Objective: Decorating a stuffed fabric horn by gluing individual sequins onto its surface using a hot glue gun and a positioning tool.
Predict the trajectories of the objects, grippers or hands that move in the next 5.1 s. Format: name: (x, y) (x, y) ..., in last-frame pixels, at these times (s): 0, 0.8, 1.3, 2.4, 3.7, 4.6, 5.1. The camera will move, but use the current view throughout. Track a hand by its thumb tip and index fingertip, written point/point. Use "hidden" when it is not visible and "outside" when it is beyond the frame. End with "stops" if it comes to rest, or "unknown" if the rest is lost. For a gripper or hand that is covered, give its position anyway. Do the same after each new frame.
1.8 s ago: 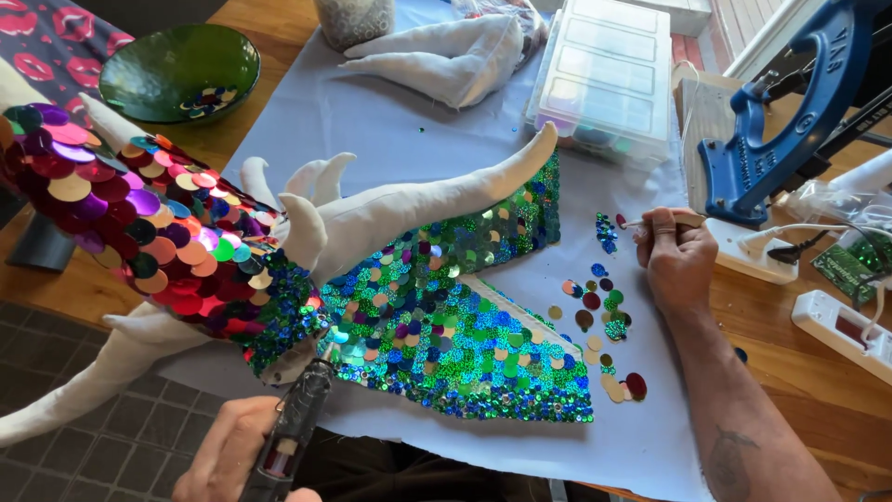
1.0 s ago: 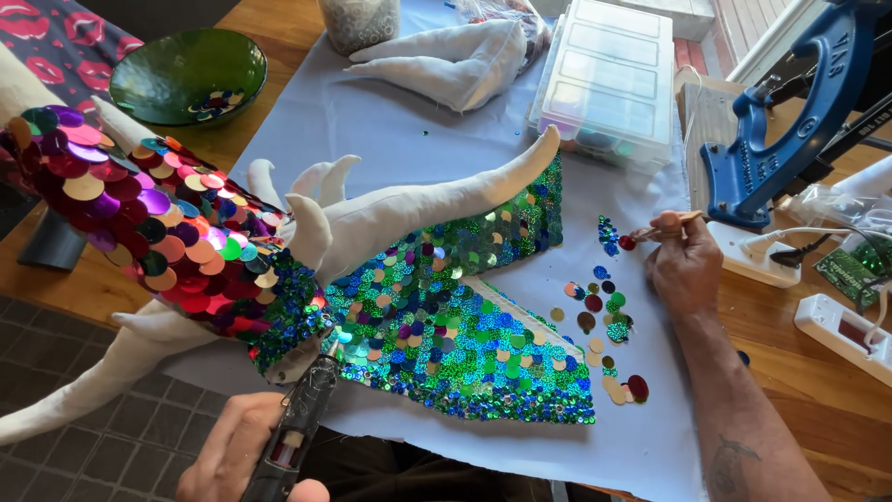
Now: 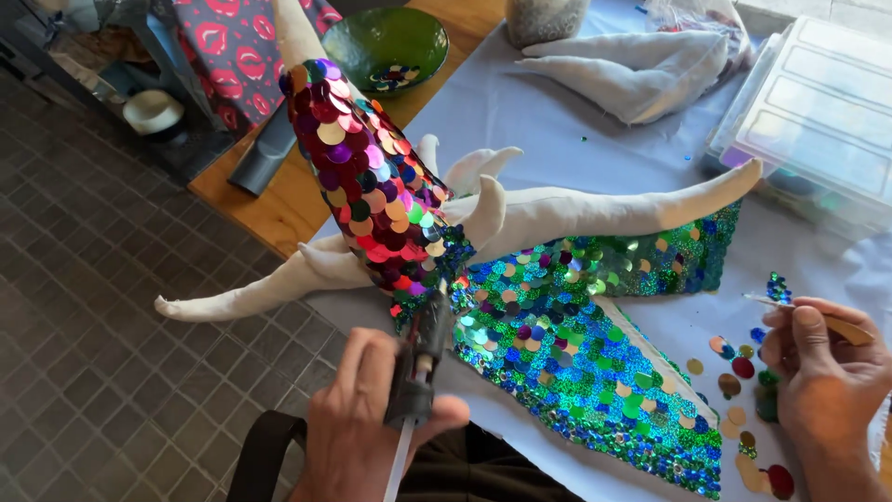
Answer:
black hot glue gun: (422, 357) (431, 329) (428, 339) (408, 356) (400, 365) (424, 392) outside
wooden positioning tool with white tip: (811, 315) (812, 316) (770, 332) (487, 300) (492, 322) (768, 308) (667, 422)
left hand: (462, 412)/(400, 366) (478, 366)/(396, 352) (469, 379)/(399, 354) (441, 415)/(394, 352) (431, 420)/(391, 360) (449, 451)/(410, 386) outside
right hand: (798, 307)/(794, 306) (802, 307)/(797, 303) (762, 322)/(762, 314) (474, 301)/(481, 288) (476, 314)/(479, 312) (741, 295)/(751, 295) (689, 425)/(640, 395)

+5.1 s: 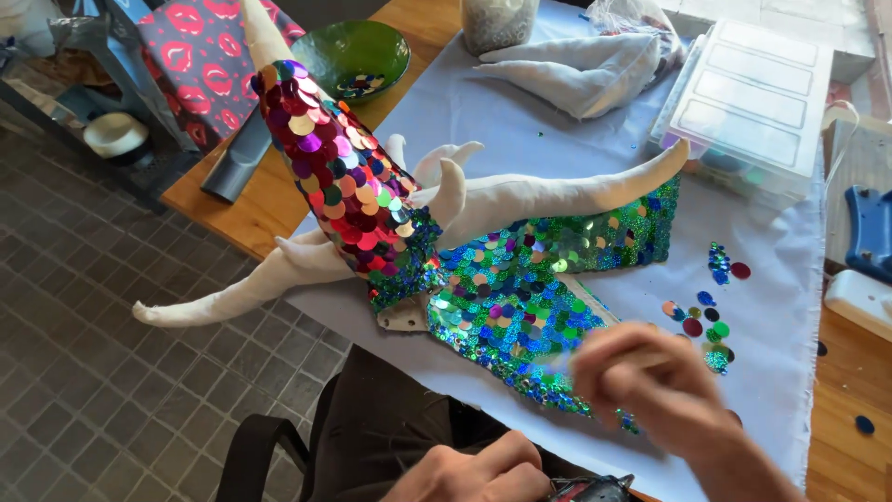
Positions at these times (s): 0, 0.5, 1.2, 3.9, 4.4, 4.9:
black hot glue gun: (578, 491) (395, 345) (421, 315) hidden hidden (420, 437)
wooden positioning tool with white tip: (613, 363) (693, 339) (761, 319) (763, 258) (764, 265) (646, 261)
left hand: (541, 496)/outside (431, 386)/(375, 356) (465, 346)/(389, 335) unknown
right hand: (629, 361)/(591, 345) (833, 341)/(825, 317) (790, 301)/(768, 310) (764, 247)/(745, 263) (762, 252)/(741, 263) (671, 253)/(645, 262)

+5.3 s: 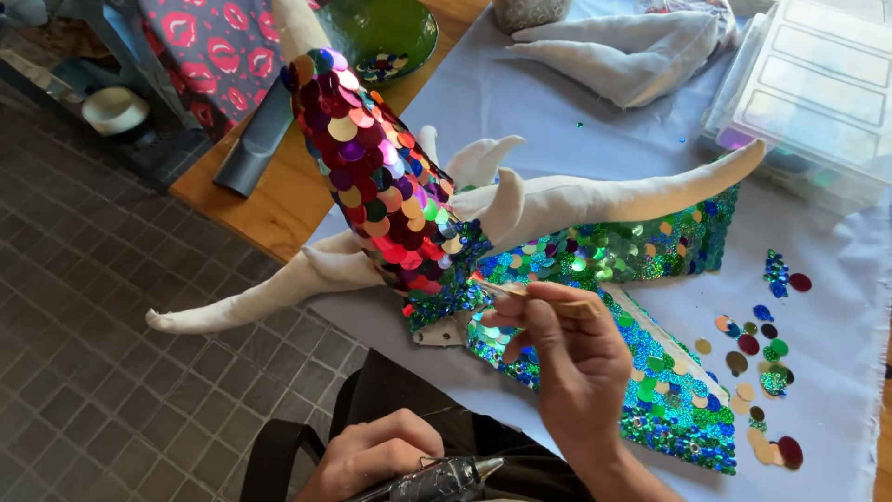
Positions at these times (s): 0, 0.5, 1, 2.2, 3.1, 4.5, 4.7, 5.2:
black hot glue gun: (425, 484) (420, 482) (422, 480) (424, 478) (414, 471) outside outside outside
wooden positioning tool with white tip: (538, 297) (522, 286) (504, 313) (515, 309) (565, 300) (829, 220) (569, 271) (542, 267)
left hand: (425, 478)/(430, 484) (414, 473)/(423, 482) (419, 473)/(427, 483) (423, 470)/(430, 476) (420, 469)/(436, 468) outside/(453, 501) outside outside/(448, 487)
right hand: (539, 310)/(532, 296) (517, 295)/(512, 281) (484, 312)/(487, 297) (499, 309)/(499, 297) (555, 301)/(552, 293) (792, 296)/(804, 307) (568, 283)/(567, 261) (536, 280)/(536, 262)

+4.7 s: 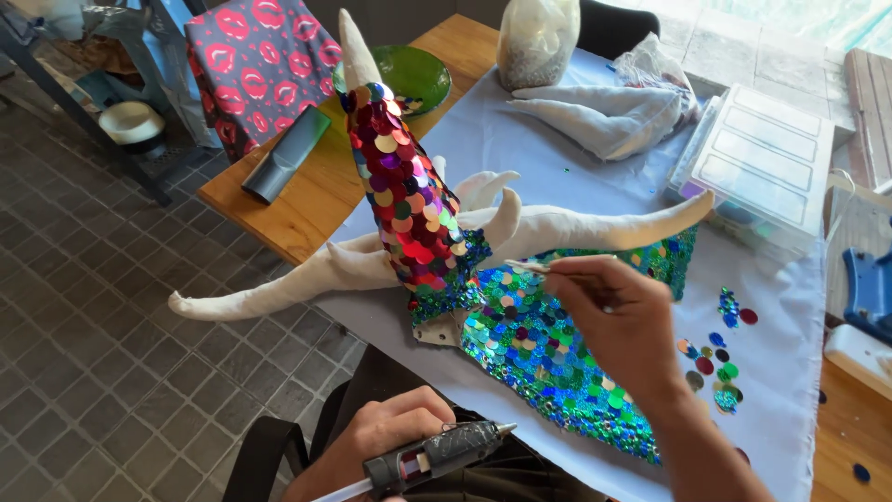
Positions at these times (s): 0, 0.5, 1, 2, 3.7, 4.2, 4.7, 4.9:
black hot glue gun: (432, 456) (436, 442) (446, 401) (487, 325) hidden hidden hidden (376, 393)
wooden positioning tool with white tip: (555, 273) (533, 271) (602, 305) (716, 363) (835, 309) (774, 307) (783, 305) (702, 325)
left hand: (411, 494)/(443, 455) (407, 481)/(445, 445) (456, 455)/(457, 392) (530, 367)/(455, 337) unknown
right hand: (553, 283)/(553, 265) (527, 281)/(528, 267) (859, 302)/(842, 336) (711, 365)/(715, 360) (831, 321)/(850, 311) (771, 294)/(757, 307) (787, 300)/(771, 309) (709, 317)/(700, 332)

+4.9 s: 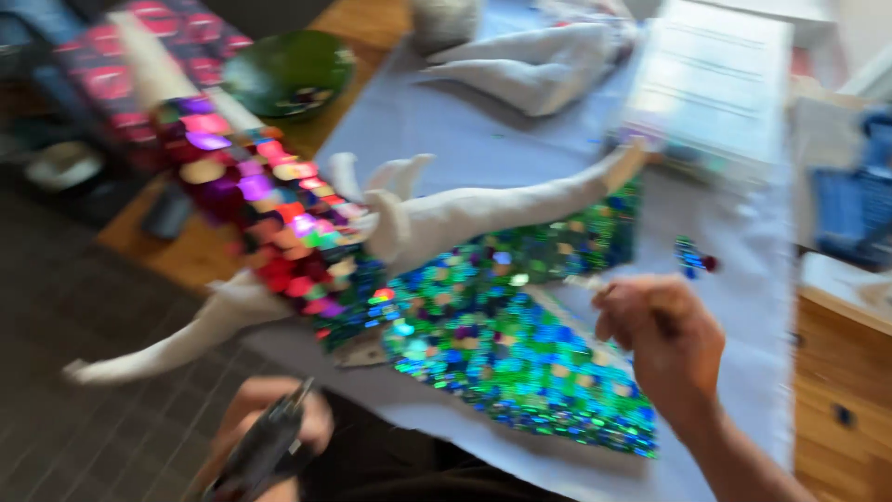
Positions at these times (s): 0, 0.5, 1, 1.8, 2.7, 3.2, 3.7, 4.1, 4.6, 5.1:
black hot glue gun: (268, 446) (288, 425) (289, 424) (293, 422) (351, 472) (375, 442) (356, 434) (358, 425) (393, 374) (389, 353)
wooden positioning tool with white tip: (624, 297) (441, 312) (432, 304) (431, 305) (490, 366) (820, 231) (723, 248) (719, 252) (738, 246) (742, 251)
left hand: (280, 419)/(315, 419) (294, 390)/(337, 395) (233, 490)/(299, 389) outside/(329, 398) outside/(371, 442) (362, 464)/(384, 438) (345, 444)/(370, 435) (377, 457)/(370, 401) (439, 428)/(367, 373) (432, 395)/(351, 364)
right hand: (629, 288)/(624, 305) (423, 317)/(438, 316) (414, 308)/(425, 304) (418, 309)/(424, 305) (468, 347)/(465, 353) (821, 242)/(835, 242) (717, 241)/(710, 255) (712, 246)/(703, 254) (746, 236)/(729, 248) (747, 237)/(730, 249)

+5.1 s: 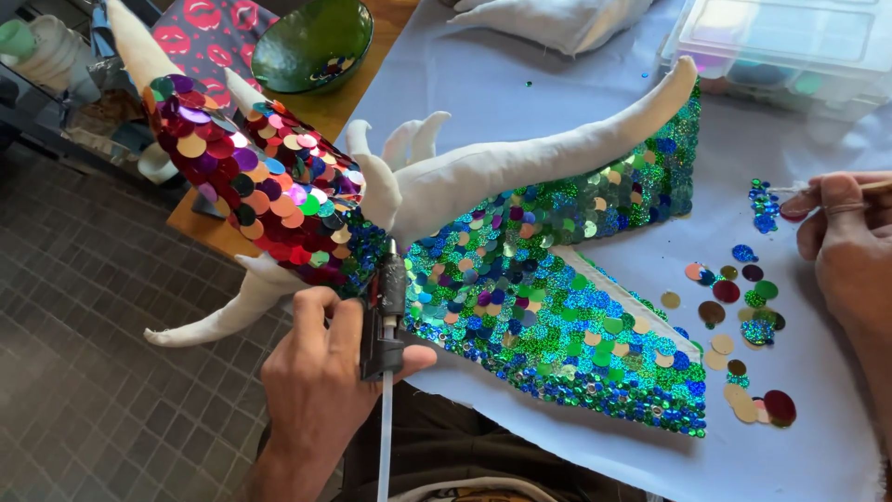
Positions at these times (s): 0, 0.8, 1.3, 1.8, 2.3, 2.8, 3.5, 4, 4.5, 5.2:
black hot glue gun: (386, 315) (380, 316) (377, 326) (376, 338) (374, 340) (376, 341) (375, 344) (374, 344) (375, 343) (366, 349)
wooden positioning tool with white tip: (833, 188) (837, 188) (484, 246) (494, 260) (475, 280) (475, 278) (467, 288) (474, 279) (458, 259) (461, 262)
left hand: (427, 357)/(352, 326) (420, 354)/(352, 319) (413, 371)/(353, 315) (411, 387)/(354, 320) (414, 394)/(355, 325) (414, 396)/(358, 326) (412, 398)/(360, 323) (412, 398)/(359, 326) (410, 399)/(359, 321) (400, 402)/(351, 329)
right hand: (841, 170)/(816, 188) (851, 169)/(825, 182) (471, 253)/(467, 241) (462, 263)/(462, 260) (457, 293)/(466, 306) (460, 283)/(463, 296) (453, 300)/(451, 304) (460, 285)/(460, 294) (435, 258)/(460, 264) (449, 265)/(451, 269)

